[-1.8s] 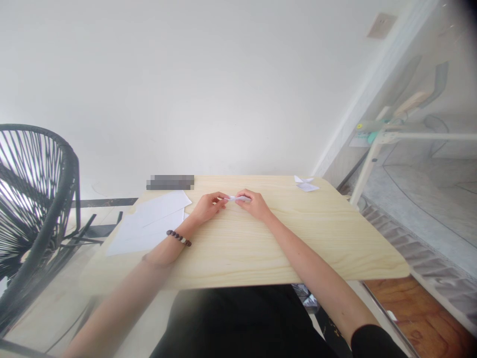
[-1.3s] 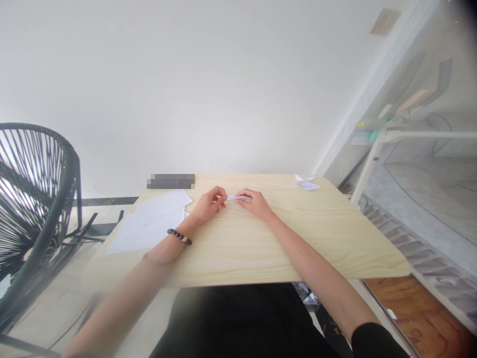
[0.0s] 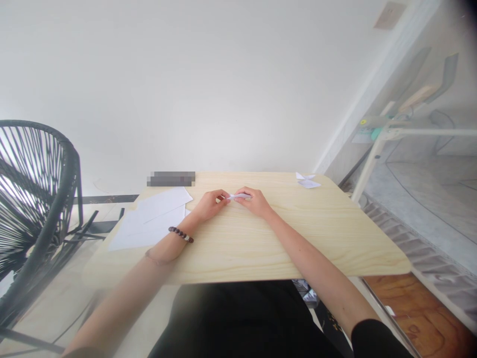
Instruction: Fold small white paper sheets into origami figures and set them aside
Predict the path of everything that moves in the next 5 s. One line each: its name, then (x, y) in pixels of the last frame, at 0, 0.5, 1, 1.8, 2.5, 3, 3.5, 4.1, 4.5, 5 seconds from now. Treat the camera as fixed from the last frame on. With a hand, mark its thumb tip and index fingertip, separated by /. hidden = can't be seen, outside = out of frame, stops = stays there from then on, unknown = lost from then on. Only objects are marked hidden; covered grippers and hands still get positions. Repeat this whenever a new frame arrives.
right hand: (238, 199)/(236, 197) (237, 198)/(236, 197) (238, 199)/(236, 197) (239, 197)/(241, 199) (237, 200)/(238, 199) (238, 196)/(240, 189) (244, 190)/(240, 192) stops

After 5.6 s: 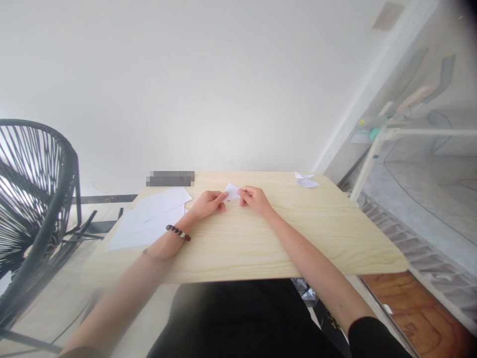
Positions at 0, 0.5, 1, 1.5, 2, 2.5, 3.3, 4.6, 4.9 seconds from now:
white folded origami paper: (232, 192) (232, 192) (230, 199) (227, 205) (229, 196) (232, 193) (230, 198) (230, 200) (230, 195)
left hand: (227, 195)/(226, 208) (227, 197)/(229, 204) (229, 199)/(228, 211) (229, 198)/(228, 203) (224, 191)/(230, 203) (229, 196)/(230, 205) (231, 200)/(230, 206) (227, 195)/(229, 200) (226, 194)/(225, 193)
right hand: (241, 192)/(238, 198) (243, 190)/(240, 198) (239, 196)/(239, 206) (236, 199)/(241, 209) (240, 192)/(242, 203) (242, 190)/(243, 201) (238, 196)/(236, 202) (240, 195)/(242, 203) (238, 200)/(235, 200)

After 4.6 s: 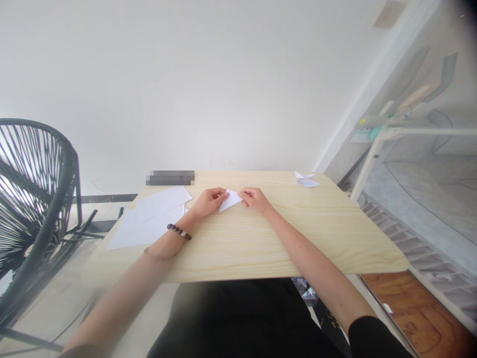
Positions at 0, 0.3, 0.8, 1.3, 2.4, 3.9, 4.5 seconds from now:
left hand: (228, 195)/(229, 199) (226, 193)/(225, 193) (226, 194)/(226, 189) (226, 194)/(225, 190) (227, 194)/(226, 189) (230, 199)/(232, 198) (229, 197)/(232, 198)

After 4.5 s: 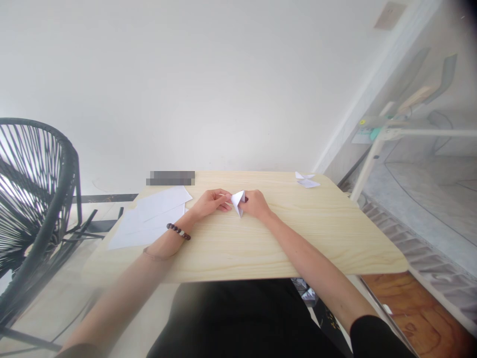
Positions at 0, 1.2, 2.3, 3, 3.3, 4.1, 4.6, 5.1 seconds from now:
white folded origami paper: (237, 201) (230, 202) (228, 205) (229, 200) (229, 198) stops

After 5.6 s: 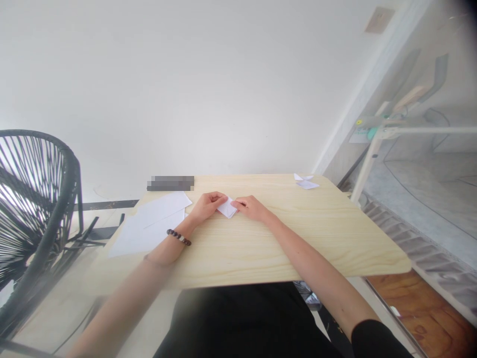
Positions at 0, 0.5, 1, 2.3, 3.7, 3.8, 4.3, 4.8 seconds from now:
white folded origami paper: (227, 208) (227, 210) (230, 200) (230, 199) (234, 206) (235, 206) (235, 206) (233, 197)
left hand: (227, 199)/(229, 201) (228, 199)/(229, 202) (228, 199)/(231, 199) (226, 197)/(230, 205) (232, 211)/(235, 205) (233, 212)/(235, 205) (233, 208)/(235, 207) (230, 202)/(233, 193)
right hand: (234, 204)/(239, 212) (233, 206)/(241, 214) (237, 197)/(242, 206) (237, 197)/(241, 207) (239, 206)/(237, 202) (240, 210)/(236, 204) (241, 206)/(237, 204) (242, 197)/(237, 195)

